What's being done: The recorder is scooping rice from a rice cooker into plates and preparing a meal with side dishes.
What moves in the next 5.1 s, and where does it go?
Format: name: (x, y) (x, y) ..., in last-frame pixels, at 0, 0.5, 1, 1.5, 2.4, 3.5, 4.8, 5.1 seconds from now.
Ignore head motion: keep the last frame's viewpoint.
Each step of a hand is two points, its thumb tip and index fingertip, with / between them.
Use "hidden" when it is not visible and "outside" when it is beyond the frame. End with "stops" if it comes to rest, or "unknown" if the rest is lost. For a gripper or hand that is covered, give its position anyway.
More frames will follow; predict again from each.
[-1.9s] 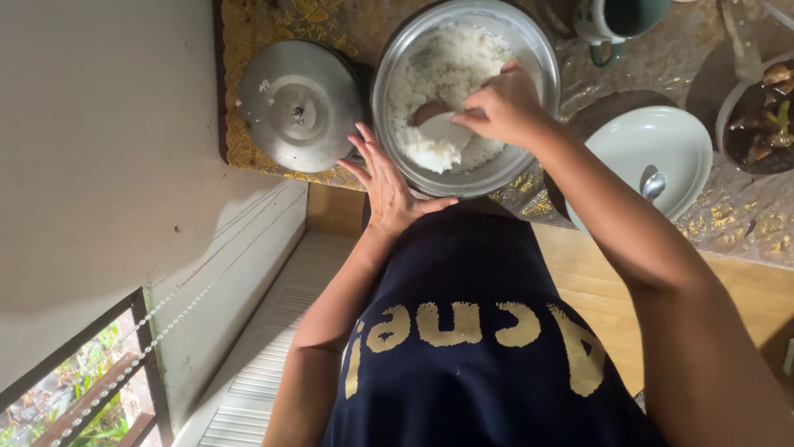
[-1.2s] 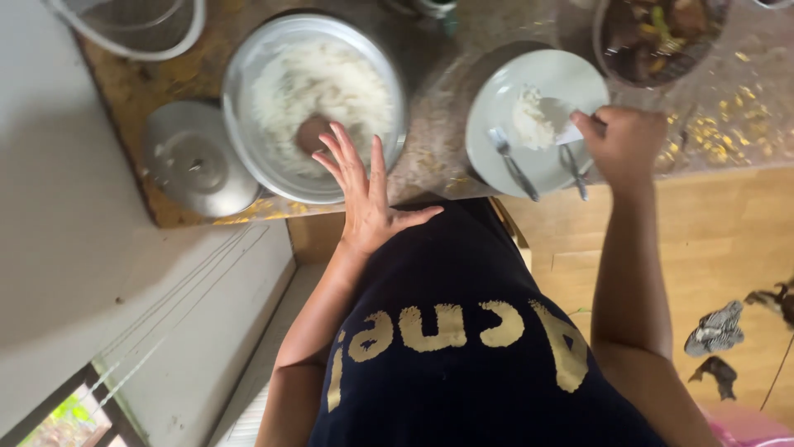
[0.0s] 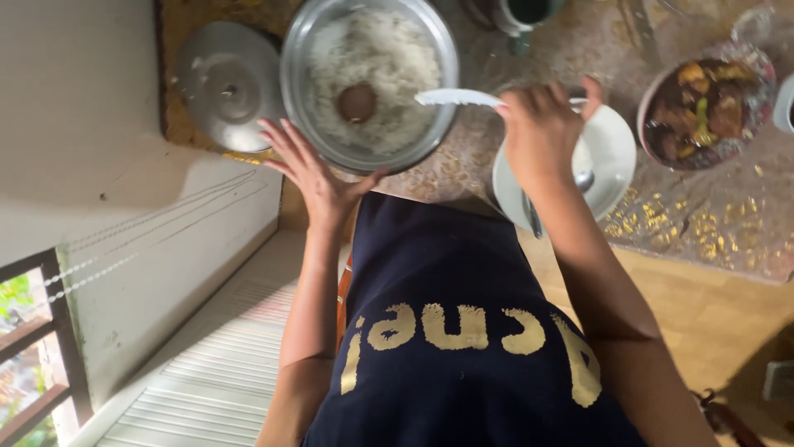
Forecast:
white plastic rice paddle: (469, 97) (329, 111) (359, 68) (374, 117) (365, 96) (352, 108) (397, 92) (520, 134)
left hand: (390, 174)/(280, 123) (358, 179)/(253, 108) (348, 174)/(247, 99) (347, 171)/(246, 98) (349, 178)/(256, 96) (347, 178)/(254, 96) (354, 174)/(256, 94) (379, 174)/(301, 82)
right hand: (504, 102)/(508, 112) (352, 117)/(352, 108) (382, 75)/(399, 81) (388, 115)/(409, 119) (376, 96)/(392, 95) (356, 109)/(376, 107) (407, 95)/(428, 91) (526, 141)/(542, 153)

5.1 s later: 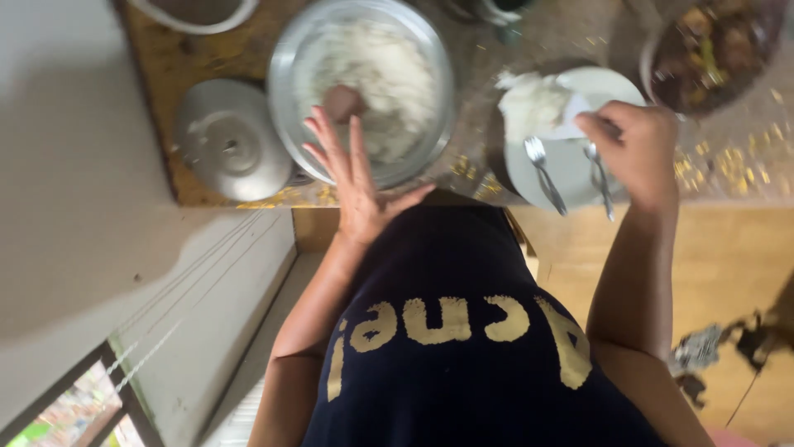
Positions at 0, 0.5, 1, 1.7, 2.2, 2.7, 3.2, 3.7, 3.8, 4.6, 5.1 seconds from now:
white plastic rice paddle: (566, 117) (608, 150) (537, 116) (391, 100) (394, 100) (385, 106) (381, 117) (364, 122) (371, 118) (620, 128) (622, 118)
left hand: (435, 190)/(350, 120) (515, 193)/(492, 119) (434, 175)/(344, 143) (404, 178)/(292, 158) (405, 178)/(295, 161) (407, 176)/(298, 160) (407, 176)/(299, 159) (411, 175)/(299, 163) (415, 182)/(297, 166) (527, 181)/(495, 111) (505, 162)/(503, 128)
right hand: (575, 123)/(591, 131) (617, 180)/(615, 169) (574, 124)/(579, 121) (411, 105)/(414, 102) (395, 90)/(413, 95) (391, 106)/(403, 98) (387, 114)/(398, 105) (370, 124)/(381, 110) (377, 118)/(388, 105) (646, 154)/(639, 141) (642, 152)/(640, 135)

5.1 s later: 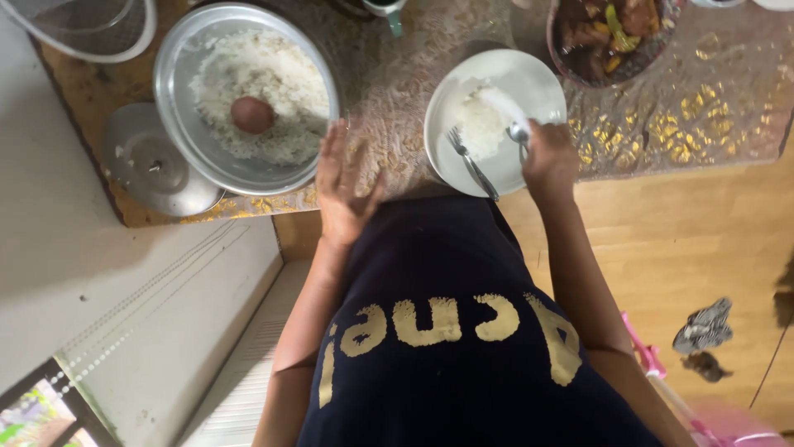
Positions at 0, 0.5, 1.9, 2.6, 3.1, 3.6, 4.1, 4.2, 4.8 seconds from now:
white plastic rice paddle: (509, 108) (313, 102) (264, 106) (272, 114) (278, 131) (356, 128) (498, 141) (500, 144) (442, 112)
left hand: (382, 169)/(364, 138) (247, 194)/(168, 183) (259, 203)/(127, 179) (266, 204)/(138, 174) (271, 205)/(141, 178) (313, 218)/(184, 154) (386, 209)/(312, 131) (392, 205)/(316, 130) (239, 141)/(138, 119)
right hand: (536, 138)/(529, 122) (341, 105)/(345, 101) (272, 104)/(285, 96) (282, 110)/(296, 98) (286, 138)/(287, 119) (367, 136)/(377, 125) (515, 166)/(513, 149) (508, 176)/(510, 156) (463, 145)/(463, 112)

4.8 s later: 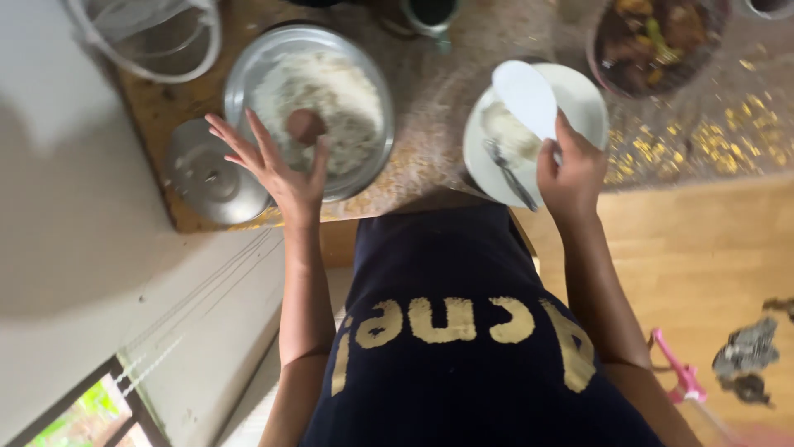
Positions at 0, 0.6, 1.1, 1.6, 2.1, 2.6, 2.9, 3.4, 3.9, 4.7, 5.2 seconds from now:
white plastic rice paddle: (531, 104) (344, 101) (341, 84) (330, 85) (329, 88) (325, 93) (322, 95) (327, 77) (322, 68) (299, 84) (291, 147)
left hand: (326, 137)/(247, 112) (216, 127)/(196, 113) (205, 131)/(184, 107) (209, 128)/(185, 107) (211, 129)/(188, 108) (209, 128)/(184, 107) (210, 127)/(184, 106) (210, 131)/(189, 110) (194, 121)/(175, 101) (205, 125)/(174, 103) (198, 128)/(191, 105)
right hand: (551, 138)/(555, 103) (357, 123)/(346, 88) (348, 114)/(353, 75) (333, 97)/(341, 98) (332, 100)/(341, 101) (331, 101)/(335, 95) (330, 101)/(334, 93) (353, 100)/(346, 66) (323, 83)/(310, 47) (304, 90)/(307, 80) (295, 148)/(293, 141)

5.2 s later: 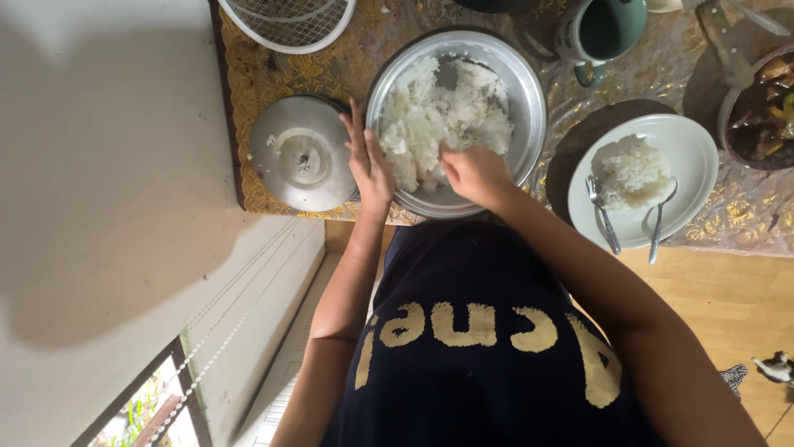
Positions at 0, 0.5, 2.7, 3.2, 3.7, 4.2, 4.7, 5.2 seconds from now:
white plastic rice paddle: (438, 161) (457, 153) hidden outside outside outside outside outside
white plate with spoon and fork: hidden hidden hidden hidden outside outside outside (765, 233)
left hand: (369, 130)/(360, 102) (392, 126)/(356, 88) unknown
right hand: (444, 164)/(440, 155) (472, 149)/(471, 135) outside outside outside outside outside outside

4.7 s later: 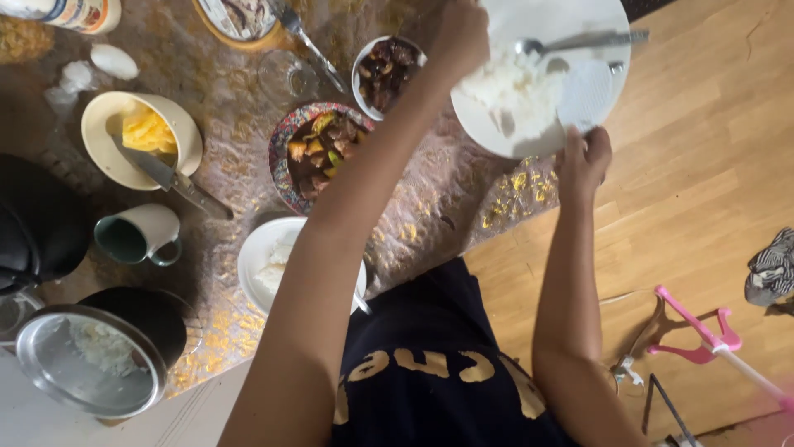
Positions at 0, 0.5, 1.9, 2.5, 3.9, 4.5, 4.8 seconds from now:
white plastic rice paddle: (584, 99) (520, 173) (189, 305) (101, 329) (134, 334) (140, 340) (147, 340)
white plate with spoon and fork: (540, 68) (462, 190) (466, 154) stops
left hand: (473, 38)/(474, 36) (406, 227)/(417, 208) (198, 390)/(188, 399) (118, 397)/(98, 401) (97, 404)/(90, 390) stops
right hand: (571, 128)/(576, 141) (528, 197)/(533, 191) (215, 314)/(212, 310) (107, 323)/(102, 317) (138, 336)/(133, 328) (146, 342)/(141, 336) (152, 344)/(148, 338)

